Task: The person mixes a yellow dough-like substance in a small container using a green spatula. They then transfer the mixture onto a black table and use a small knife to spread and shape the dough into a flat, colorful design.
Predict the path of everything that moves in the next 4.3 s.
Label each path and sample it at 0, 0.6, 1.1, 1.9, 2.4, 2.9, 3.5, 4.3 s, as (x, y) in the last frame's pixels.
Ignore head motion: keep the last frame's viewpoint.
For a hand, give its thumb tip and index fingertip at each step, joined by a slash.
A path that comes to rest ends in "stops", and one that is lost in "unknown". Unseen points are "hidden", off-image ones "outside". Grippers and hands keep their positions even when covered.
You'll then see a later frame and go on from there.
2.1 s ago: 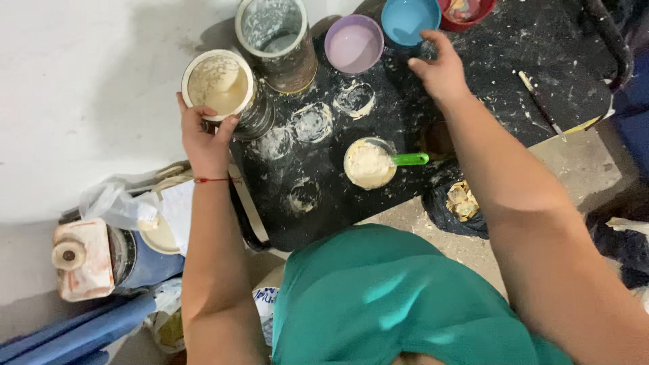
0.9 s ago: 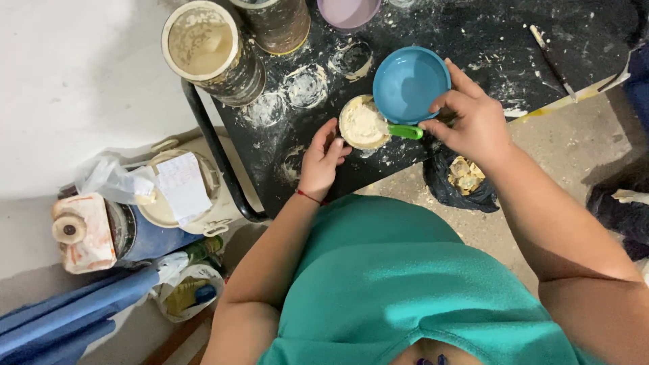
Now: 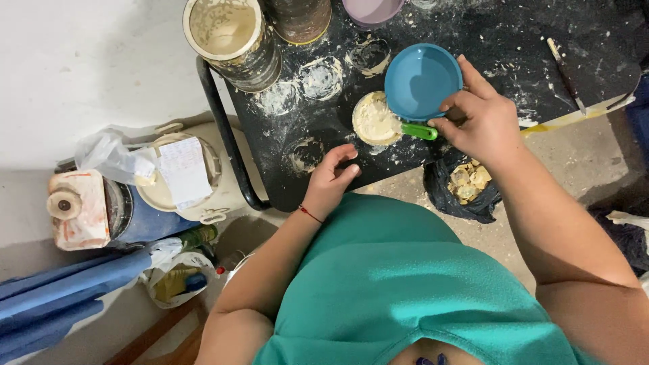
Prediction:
blue plastic bowl: (423, 82) (426, 79) outside outside stops
green spatula: (414, 130) (414, 130) (414, 130) (414, 130) (410, 117) (402, 114) (403, 106) (413, 119)
left hand: (355, 167)/(353, 147) (355, 165)/(354, 146) (342, 164)/(343, 151) (370, 154)/(348, 119) (395, 149)/(370, 88) (392, 148)/(368, 91) stops
right hand: (438, 121)/(446, 109) (440, 117)/(449, 104) (441, 36)/(456, 30) (409, 148)/(404, 110) (405, 123)/(399, 111) (388, 120)/(383, 117) (389, 114)/(386, 108) (399, 129)/(397, 124)

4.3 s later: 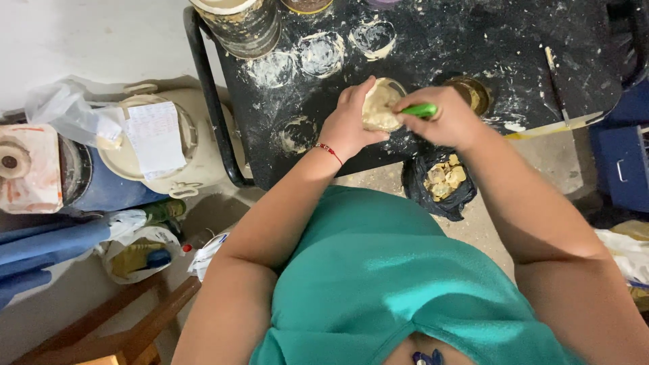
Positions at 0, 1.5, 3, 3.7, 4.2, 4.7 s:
small clear mixing cup: (383, 104) (383, 105) (383, 105) (412, 133) (385, 97) (393, 101)
green spatula: (412, 111) (420, 99) (424, 93) (405, 109) (393, 67) (401, 67)
left hand: (388, 134)/(372, 79) (385, 138)/(372, 78) (379, 144)/(367, 71) (391, 101)/(412, 110) (368, 83)/(381, 59) (365, 72)/(395, 68)
right hand: (399, 119)/(397, 114) (403, 100)/(403, 102) (410, 90)/(409, 84) (422, 97)/(421, 100) (434, 82)/(404, 49) (424, 68)/(408, 47)

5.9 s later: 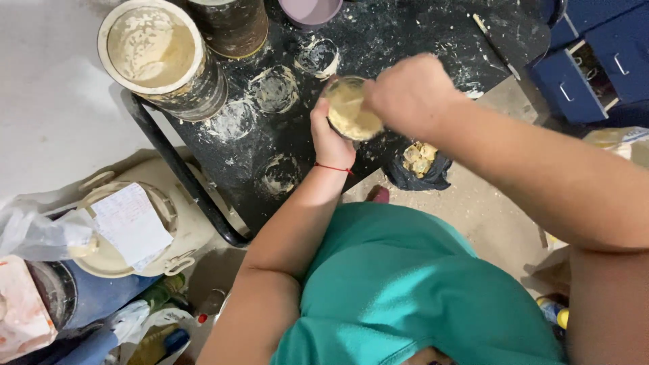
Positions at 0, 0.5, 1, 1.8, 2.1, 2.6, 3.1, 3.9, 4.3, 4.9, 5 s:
small clear mixing cup: (354, 108) (386, 107) (397, 109) (387, 105) (380, 97) (403, 102) (389, 99) (415, 113) (394, 104) (387, 90) (402, 98)
green spatula: (361, 99) (408, 90) hidden hidden hidden (437, 94) (465, 92) (433, 83) (466, 103) (439, 80) (429, 101)
left hand: (324, 99)/(348, 87) (354, 101)/(370, 79) (366, 98)/(375, 83) (359, 94)/(369, 85) (352, 86)/(359, 79) (368, 85)/(388, 76) (356, 88)/(374, 74) (380, 82)/(408, 82) (351, 79)/(392, 80) (340, 81)/(378, 66) (360, 77)/(393, 66)
right hand: (365, 106)/(386, 98) (415, 90)/(436, 78) (455, 109)/(467, 115) (431, 103)/(443, 106) (422, 105)/(436, 104) (459, 90)/(447, 84) (489, 101)/(483, 90) (455, 91)/(447, 77) (479, 88)/(469, 86) (466, 83)/(460, 68) (454, 89)/(447, 79)

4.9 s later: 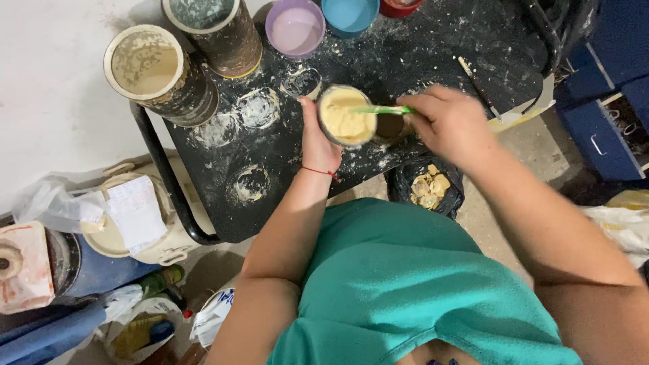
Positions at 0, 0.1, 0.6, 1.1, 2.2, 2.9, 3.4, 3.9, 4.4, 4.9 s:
small clear mixing cup: (347, 116) (361, 124) (374, 121) (351, 110) (355, 118) (351, 119) (350, 115) (358, 119) (391, 133) (388, 118)
green spatula: (381, 109) (365, 127) (361, 102) (377, 115) hidden (383, 126) (415, 114) (407, 129) (384, 99) (400, 85)
left hand: (300, 103)/(342, 93) (318, 101)/(356, 95) (354, 133)/(358, 90) (334, 100)/(326, 95) (323, 107)/(338, 94) (315, 108)/(334, 95) (316, 103)/(337, 95) (325, 101)/(342, 90) (372, 111)/(383, 104) (370, 104)/(370, 96)
right hand: (407, 115)/(400, 100) (390, 119)/(379, 109) (378, 85)/(390, 87) (388, 124)/(401, 127) (407, 122)/(417, 131) (404, 120)/(406, 122) (446, 116)/(429, 109) (425, 128)/(427, 139) (403, 78)/(397, 81) (432, 79)/(414, 69)

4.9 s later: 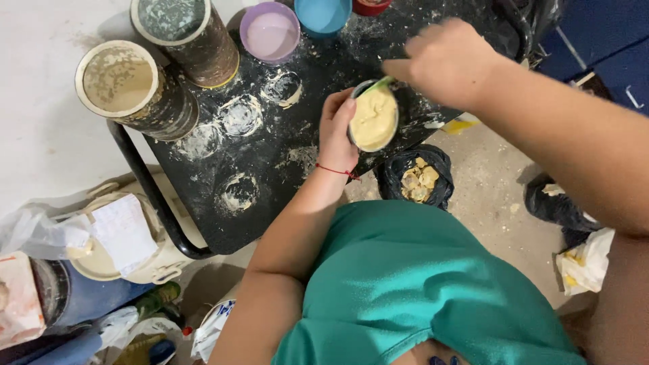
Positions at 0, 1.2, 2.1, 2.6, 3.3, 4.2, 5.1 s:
small clear mixing cup: (372, 117) (352, 107) (336, 116) (364, 117) (364, 105) (316, 113) (329, 115)
green spatula: (381, 83) (373, 130) (400, 105) (379, 113) (375, 142) (394, 116) (409, 108)
left hand: (353, 104)/(353, 95) (321, 102)/(330, 83) (305, 109)/(314, 97) (340, 102)/(345, 92) (334, 100)/(339, 83) (274, 111)/(289, 98) (290, 111)/(302, 100)
right hand: (412, 74)/(394, 66) (383, 136)/(385, 147) (415, 118)/(411, 103) (400, 116)/(395, 110) (380, 149)/(373, 148) (409, 117)/(397, 116) (421, 112)/(413, 106)

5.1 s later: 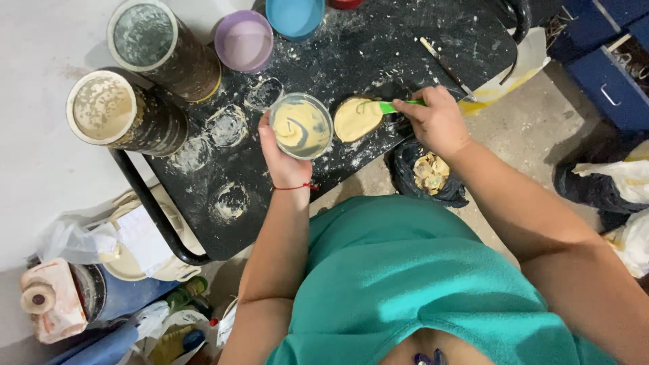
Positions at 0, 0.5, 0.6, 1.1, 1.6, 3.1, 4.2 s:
small clear mixing cup: (301, 126) (327, 123) (317, 126) (322, 136) (350, 141) (350, 112) (338, 105)
green spatula: (391, 106) (363, 122) (383, 124) (385, 136) (366, 120) (341, 132) (339, 129)
left hand: (259, 127)/(274, 112) (295, 109)/(319, 102) (286, 115)/(306, 104) (294, 117)/(313, 100) (348, 145)/(344, 107) (322, 100)/(332, 83) (314, 98)/(320, 75)
right hand: (405, 109)/(395, 104) (388, 124)/(378, 117) (409, 127)/(400, 120) (407, 138)/(409, 147) (386, 123)/(383, 113) (379, 154)/(368, 142) (377, 149)/(365, 134)

